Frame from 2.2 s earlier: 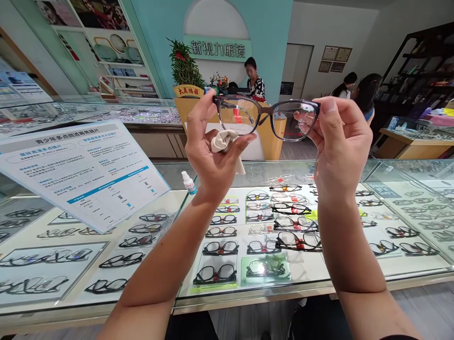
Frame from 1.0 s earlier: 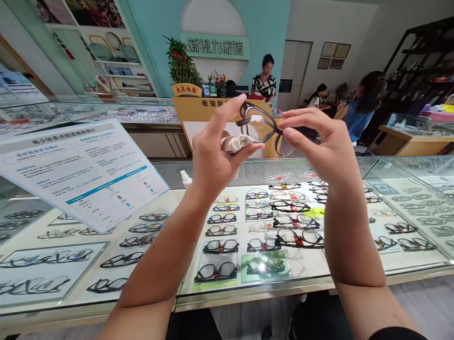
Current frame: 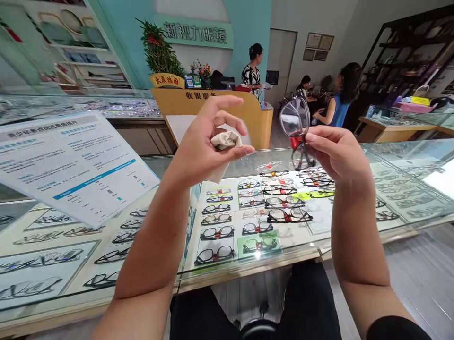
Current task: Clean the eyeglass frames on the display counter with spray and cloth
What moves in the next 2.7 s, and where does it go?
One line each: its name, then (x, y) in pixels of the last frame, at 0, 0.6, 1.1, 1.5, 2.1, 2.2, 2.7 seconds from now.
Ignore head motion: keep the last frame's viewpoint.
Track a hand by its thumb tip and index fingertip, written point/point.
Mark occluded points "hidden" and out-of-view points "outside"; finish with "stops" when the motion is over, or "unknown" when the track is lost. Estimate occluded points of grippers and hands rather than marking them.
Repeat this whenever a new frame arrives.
dark-framed eyeglasses with red tag: (298, 132) (348, 202) (335, 207) (334, 207) (320, 183) (319, 183) hidden
beige cleaning cloth: (226, 144) (228, 188) (226, 192) (223, 191) (224, 193) (224, 194) (221, 203)
left hand: (256, 156)/(246, 109) (238, 181)/(231, 181) (237, 183)/(229, 184) (234, 183)/(227, 184) (233, 185)/(227, 187) (234, 186)/(228, 187) (274, 294)/(273, 305)
right hand: (302, 137)/(303, 140) (349, 195)/(353, 205) (339, 201)/(341, 206) (352, 198)/(355, 199) (331, 172)/(334, 174) (332, 172)/(334, 173) (315, 172)/(310, 165)

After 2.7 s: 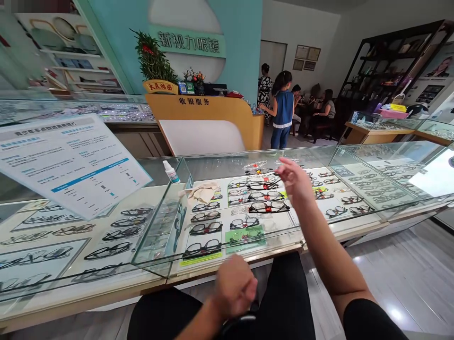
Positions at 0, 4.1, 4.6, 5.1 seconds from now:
round black-framed eyeglasses: hidden (217, 189) (226, 167) (219, 175)
left hand: (249, 270)/(248, 281) (251, 300)/(247, 295) (223, 196)/(217, 205) (222, 176)/(222, 179)
right hand: (283, 165)/(280, 160) (216, 178)/(213, 175) (233, 153)/(232, 161) (231, 156)/(231, 168)

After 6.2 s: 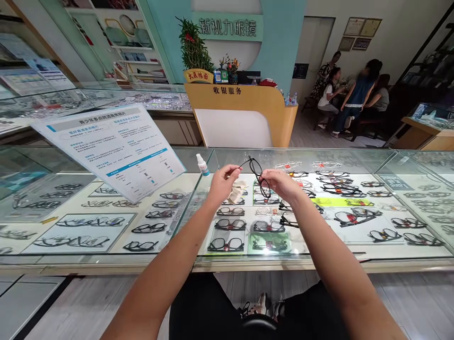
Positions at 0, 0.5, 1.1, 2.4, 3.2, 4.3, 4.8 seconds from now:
round black-framed eyeglasses: (259, 177) (259, 169) (263, 162) (254, 173) (247, 179) (256, 172) (258, 172)
small white spray bottle: (203, 165) (203, 165) (203, 165) (221, 177) (232, 182) (203, 167) (205, 170)
left hand: (243, 169)/(241, 171) (233, 167)/(230, 158) (254, 181)/(253, 182) (211, 154)/(225, 184) (238, 168)/(236, 184) (211, 168)/(207, 168) (211, 164)/(192, 151)
right hand: (260, 176)/(263, 178) (263, 168)/(265, 171) (268, 163)/(267, 167) (252, 174)/(255, 178) (246, 179)/(249, 183) (256, 171)/(259, 175) (257, 170)/(259, 174)

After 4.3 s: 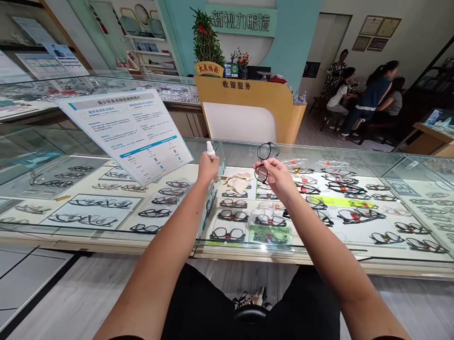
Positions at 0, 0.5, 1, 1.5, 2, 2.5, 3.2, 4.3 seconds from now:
round black-framed eyeglasses: (263, 161) (265, 161) (264, 162) (264, 162) (256, 165) (253, 169) (257, 168) (253, 170)
beige cleaning cloth: (236, 183) (236, 183) (244, 181) (242, 178) (242, 160) (251, 157) (270, 152) (267, 156)
left hand: (217, 158)/(213, 158) (218, 153)/(200, 139) (243, 177)/(243, 177) (238, 165)/(237, 168) (227, 140)/(222, 145) (239, 147)/(232, 156) (255, 158)/(251, 165) (254, 162)/(250, 165)
right hand: (264, 160)/(265, 165) (265, 160)/(266, 164) (265, 160)/(265, 165) (264, 160)/(266, 165) (258, 163)/(259, 168) (254, 167)/(255, 172) (254, 166)/(255, 172) (253, 168)/(249, 175)

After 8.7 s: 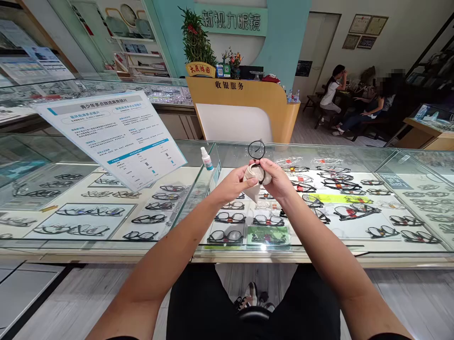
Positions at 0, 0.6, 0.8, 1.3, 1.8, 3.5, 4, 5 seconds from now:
round black-framed eyeglasses: (257, 161) (255, 161) (254, 162) (257, 161) (255, 161) (264, 137) (283, 77) (281, 83)
beige cleaning cloth: (254, 180) (250, 178) (249, 176) (253, 182) (251, 178) (228, 143) (235, 92) (236, 98)
left hand: (262, 179)/(259, 174) (266, 175)/(258, 169) (259, 168)/(255, 167) (261, 172)/(261, 173) (258, 167)/(255, 170) (260, 149)/(241, 119) (277, 102)/(242, 69) (276, 101)/(248, 76)
right hand: (259, 160)/(258, 165) (255, 161)/(255, 167) (254, 162)/(253, 168) (258, 160)/(259, 165) (254, 162)/(255, 168) (270, 131)/(271, 136) (303, 100)/(314, 72) (301, 101)/(307, 82)

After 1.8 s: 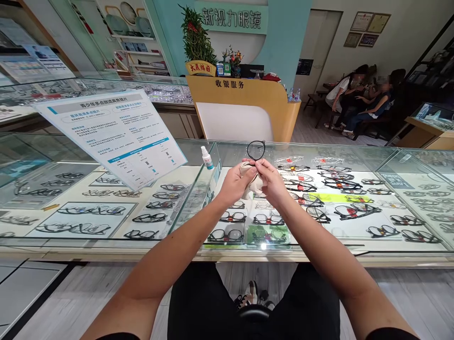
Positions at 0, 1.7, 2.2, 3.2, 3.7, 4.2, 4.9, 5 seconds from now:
round black-framed eyeglasses: (255, 161) (264, 136) (284, 75) (282, 82) (281, 83) (281, 78) stops
beige cleaning cloth: (252, 178) (229, 142) (235, 91) (236, 96) (240, 98) (236, 98) stops
left hand: (259, 167)/(255, 169) (261, 148)/(242, 118) (278, 100)/(243, 67) (277, 100)/(249, 74) (280, 100)/(250, 69) (278, 94)/(246, 68) (269, 93)/(243, 75) (270, 94)/(244, 74)
right hand: (255, 162)/(255, 167) (271, 130)/(271, 135) (304, 99)/(315, 70) (302, 99)/(309, 81) (299, 98)/(300, 86) (300, 96)/(305, 77) (304, 94)/(311, 61) (304, 95)/(311, 62)

